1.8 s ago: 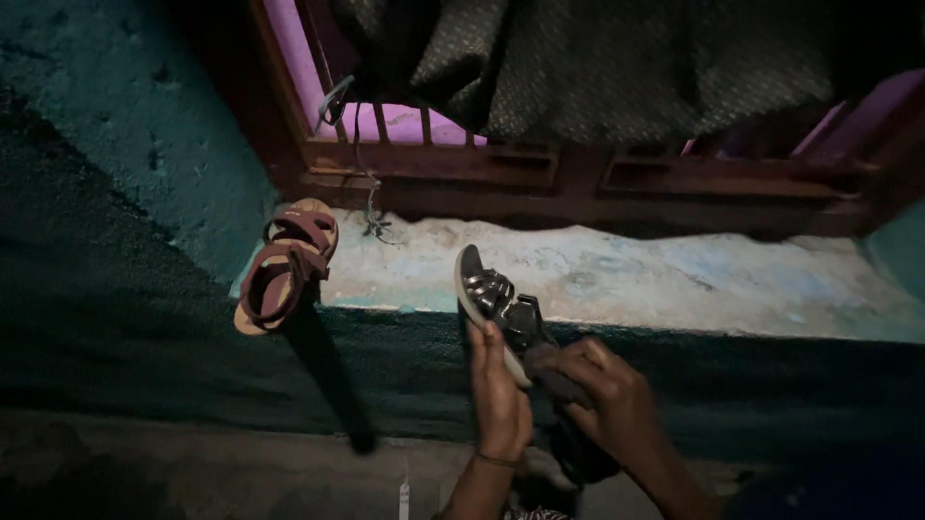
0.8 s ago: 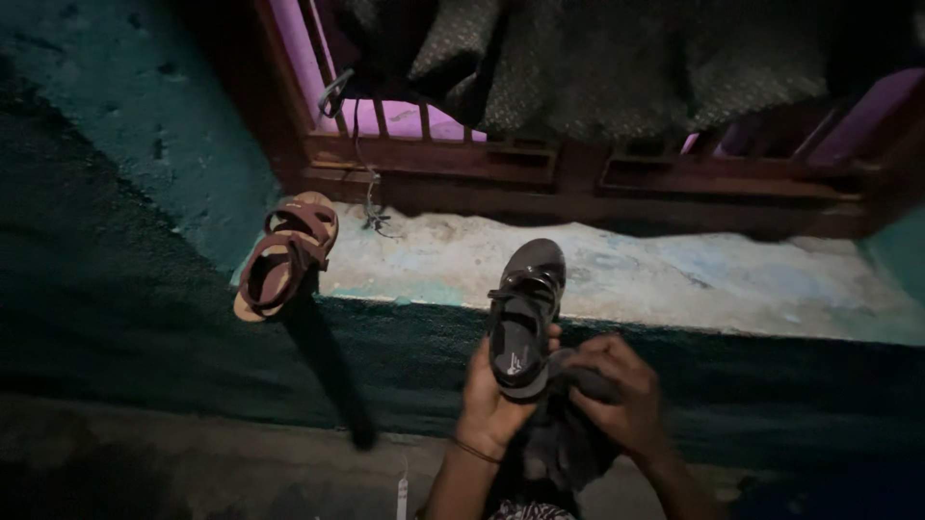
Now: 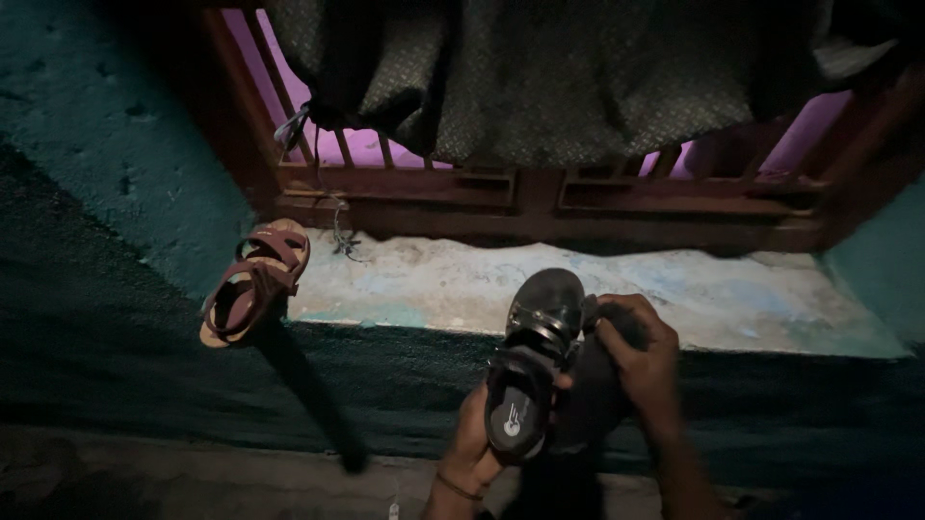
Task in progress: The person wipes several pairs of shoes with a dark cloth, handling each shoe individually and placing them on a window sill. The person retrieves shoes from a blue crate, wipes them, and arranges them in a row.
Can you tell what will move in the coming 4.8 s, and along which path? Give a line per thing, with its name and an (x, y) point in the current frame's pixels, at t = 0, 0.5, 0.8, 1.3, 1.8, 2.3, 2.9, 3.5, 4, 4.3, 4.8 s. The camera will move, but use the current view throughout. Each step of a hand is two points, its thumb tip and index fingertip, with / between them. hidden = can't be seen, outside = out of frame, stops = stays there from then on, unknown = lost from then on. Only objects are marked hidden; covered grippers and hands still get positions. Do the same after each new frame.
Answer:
small black sandal: (532, 361) (569, 381) (574, 388) (532, 361) (489, 346) (434, 309) (418, 282) (416, 285) (415, 266) stops
dark cloth: (593, 378) (637, 369) (624, 365) (601, 406) (566, 422) (483, 380) (493, 405) (557, 444) (651, 437) (740, 475) outside
left hand: (494, 364)/(540, 357) (537, 375)/(546, 346) (549, 387)/(554, 346) (508, 361)/(517, 350) (452, 354)/(481, 346) (449, 350)/(419, 308) (430, 332)/(390, 306) (443, 330)/(379, 307) (654, 442)/(619, 378) (714, 442)/(706, 430) outside
right hand: (599, 321)/(597, 305) (623, 311)/(617, 292) (604, 335)/(602, 304) (581, 371)/(576, 354) (536, 402)/(544, 356) (456, 356)/(458, 307) (478, 353)/(480, 326) (571, 364)/(560, 354) (673, 405)/(665, 380) (756, 482)/(767, 433) outside

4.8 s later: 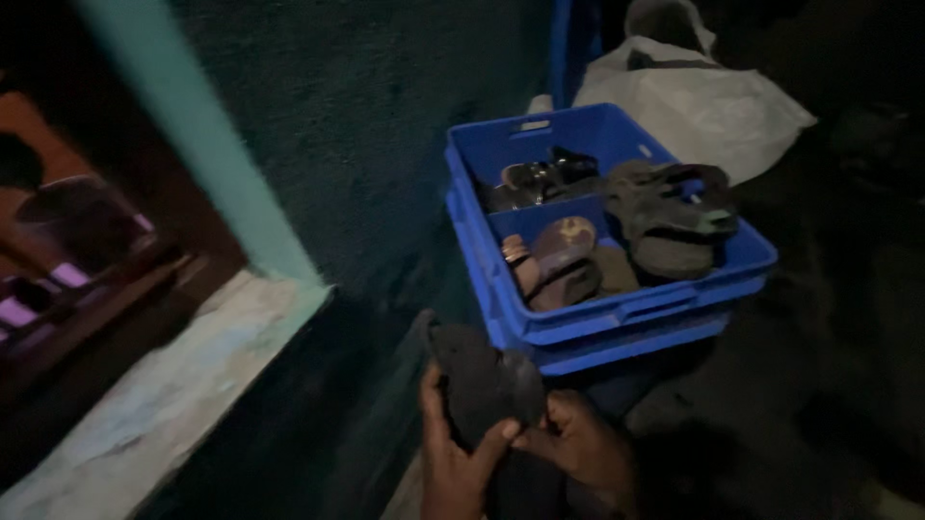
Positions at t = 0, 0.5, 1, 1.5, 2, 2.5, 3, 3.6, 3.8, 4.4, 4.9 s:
small black sandal: (552, 173) (552, 173) (552, 173) (660, 157) (666, 129) (675, 51) (599, 193) (530, 307) (501, 335) (387, 407) (318, 509)
dark cloth: (491, 404) (616, 374) (610, 355) (616, 323) (637, 308) (632, 300) (606, 329) (573, 408) (557, 428) (486, 462) (445, 423)
left hand: (502, 409)/(450, 362) (615, 356)/(589, 330) (584, 332)/(587, 324) (601, 313)/(597, 299) (638, 296)/(623, 287) (636, 279)/(619, 266) (589, 274)/(571, 259) (516, 338)/(538, 339) (501, 356)/(512, 402) (393, 421)/(415, 434) (308, 514)/(319, 480)
right hand: (515, 434)/(512, 428) (698, 332)/(678, 333) (675, 116)/(672, 113) (663, 181)/(675, 176) (673, 148)/(681, 149) (671, 104)/(683, 101) (617, 222)/(619, 210) (565, 328)/(559, 300) (545, 355)/(543, 329) (481, 449)/(462, 404) (480, 385)/(454, 342)

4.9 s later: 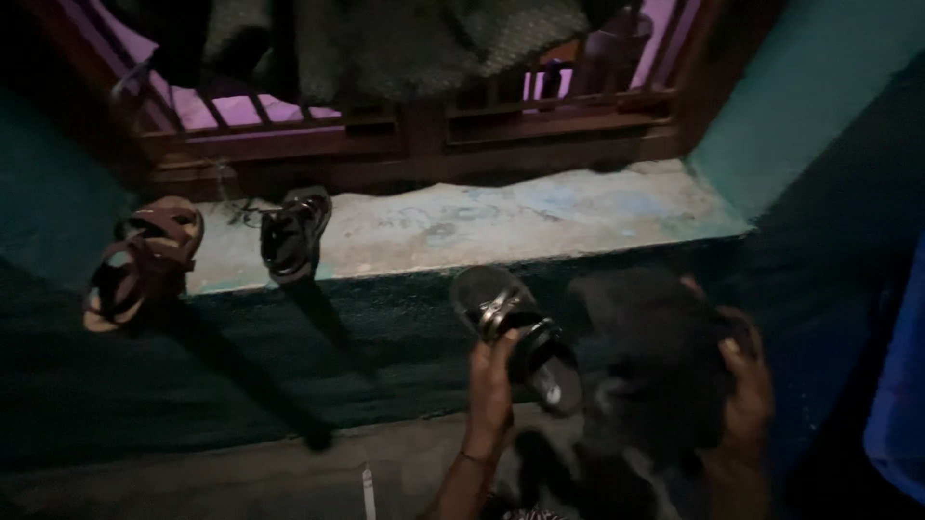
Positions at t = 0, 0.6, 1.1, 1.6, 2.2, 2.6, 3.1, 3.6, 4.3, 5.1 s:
small black sandal: (517, 335) (480, 350) (461, 338) (441, 334) (422, 314) (419, 311) (408, 302) (417, 308) (428, 235) (419, 243)
dark cloth: (658, 354) (552, 383) (501, 374) (500, 393) (459, 392) (471, 372) (447, 375) (472, 369) (470, 280) (447, 274)
left hand: (509, 333)/(520, 319) (486, 350)/(498, 349) (466, 351)/(477, 335) (420, 333)/(439, 311) (400, 317)/(425, 303) (395, 308)/(422, 292) (382, 299)/(410, 293) (381, 298)/(426, 293) (404, 218)/(377, 207) (395, 235)/(395, 231)
right hand: (721, 348)/(714, 301) (534, 385)/(541, 339) (485, 426)/(486, 364) (504, 463)/(482, 403) (456, 416)/(439, 384) (482, 397)/(448, 355) (453, 396)/(422, 361) (474, 401)/(446, 370) (466, 242)/(479, 205) (432, 260)/(442, 232)

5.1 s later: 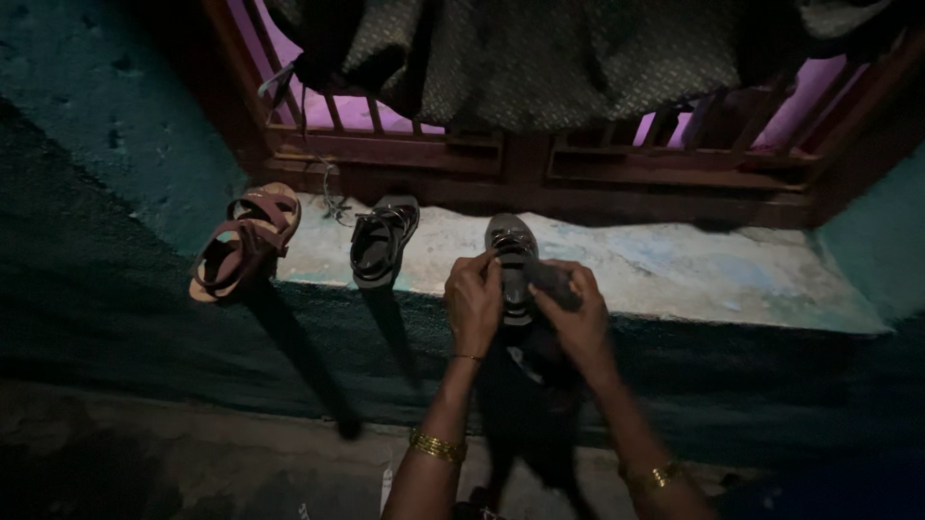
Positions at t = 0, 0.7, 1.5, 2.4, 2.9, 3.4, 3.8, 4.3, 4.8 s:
small black sandal: (513, 270) (509, 263) (503, 276) (500, 267) stops
dark cloth: (545, 311) (540, 303) (533, 292) (546, 284) (553, 291) (547, 286) (552, 298) (545, 308) (530, 310)
left hand: (493, 261)/(491, 255) (485, 257)/(484, 248) (481, 267)/(485, 250) (475, 274)/(483, 248) (475, 278)/(484, 242) (475, 283)/(479, 246) (472, 271)/(478, 242) (468, 277)/(479, 247) (477, 271)/(478, 247)
right hand: (531, 294)/(545, 266) (526, 281)/(534, 251) (503, 270)/(504, 236) (491, 244)/(484, 224) (530, 258)/(527, 225) (495, 230)/(481, 219) (527, 248)/(509, 228) (539, 280)/(544, 252) (518, 290)/(532, 253)

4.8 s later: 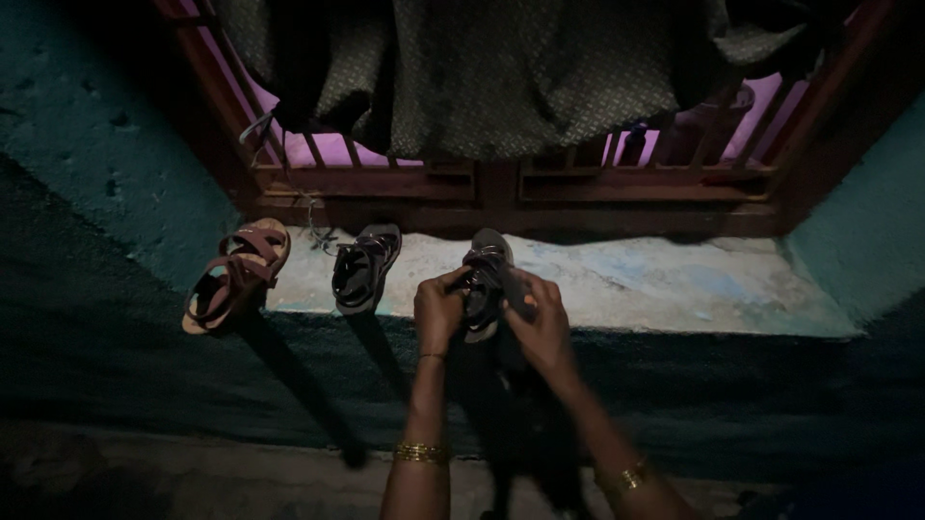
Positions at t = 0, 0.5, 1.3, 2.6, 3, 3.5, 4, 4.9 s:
small black sandal: (484, 283) (479, 282) (464, 281) (446, 296) (461, 293) (457, 309) (459, 302) (463, 302)
dark cloth: (516, 325) (498, 372) (490, 353) (482, 290) (467, 300) (492, 311) (500, 304) (510, 319)
left hand: (466, 289)/(466, 266) (463, 290)/(459, 271) (435, 276)/(449, 272) (434, 305)/(451, 304) (440, 316)/(453, 310) (452, 321)/(447, 296) (460, 325)/(440, 293) (446, 333)/(449, 308)
right hand: (504, 306)/(516, 270) (491, 385)/(479, 349) (491, 373)/(468, 342) (476, 268)/(488, 230) (469, 333)/(456, 306) (469, 269)/(455, 253) (479, 252)/(468, 231) (503, 280)/(499, 254)

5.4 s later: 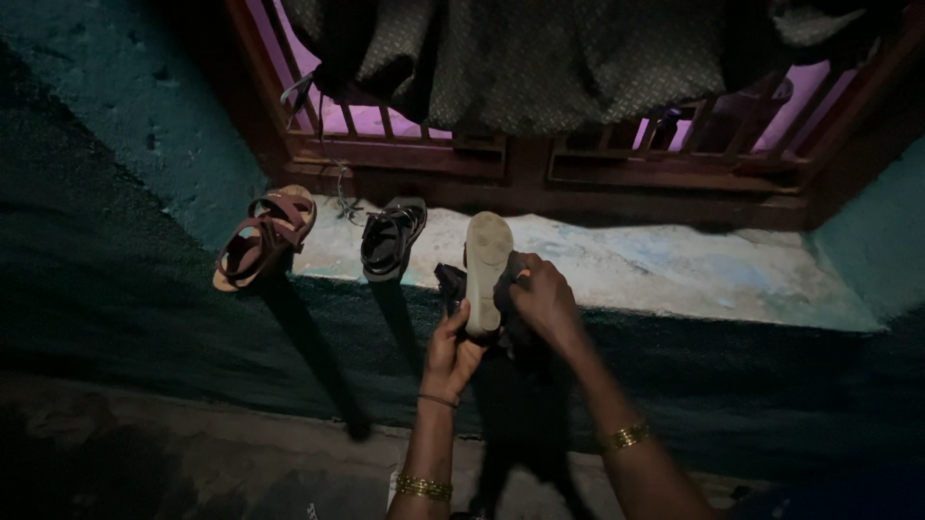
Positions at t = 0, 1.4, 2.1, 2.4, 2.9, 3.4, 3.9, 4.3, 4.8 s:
small black sandal: (484, 274) (490, 254) (498, 260) (498, 260) (498, 260) (498, 260) (495, 267) (512, 260) (551, 257)
dark cloth: (519, 306) (546, 328) (567, 313) (549, 336) (497, 383) (502, 406) (589, 326) (564, 274) (507, 282)
left hand: (463, 302)/(475, 290) (501, 300)/(459, 253) (512, 312)/(464, 266) (529, 334)/(520, 317) (464, 337)/(455, 292) (450, 328)/(472, 312) (484, 291)/(473, 285) (501, 308)/(476, 270) (500, 323)/(488, 290)
right hand: (514, 290)/(524, 260) (580, 291)/(564, 271) (605, 291)/(596, 264) (564, 323)/(567, 276) (588, 356)/(584, 349) (544, 386)/(542, 356) (688, 318)/(625, 286) (567, 302)/(581, 250) (518, 309)/(504, 264)

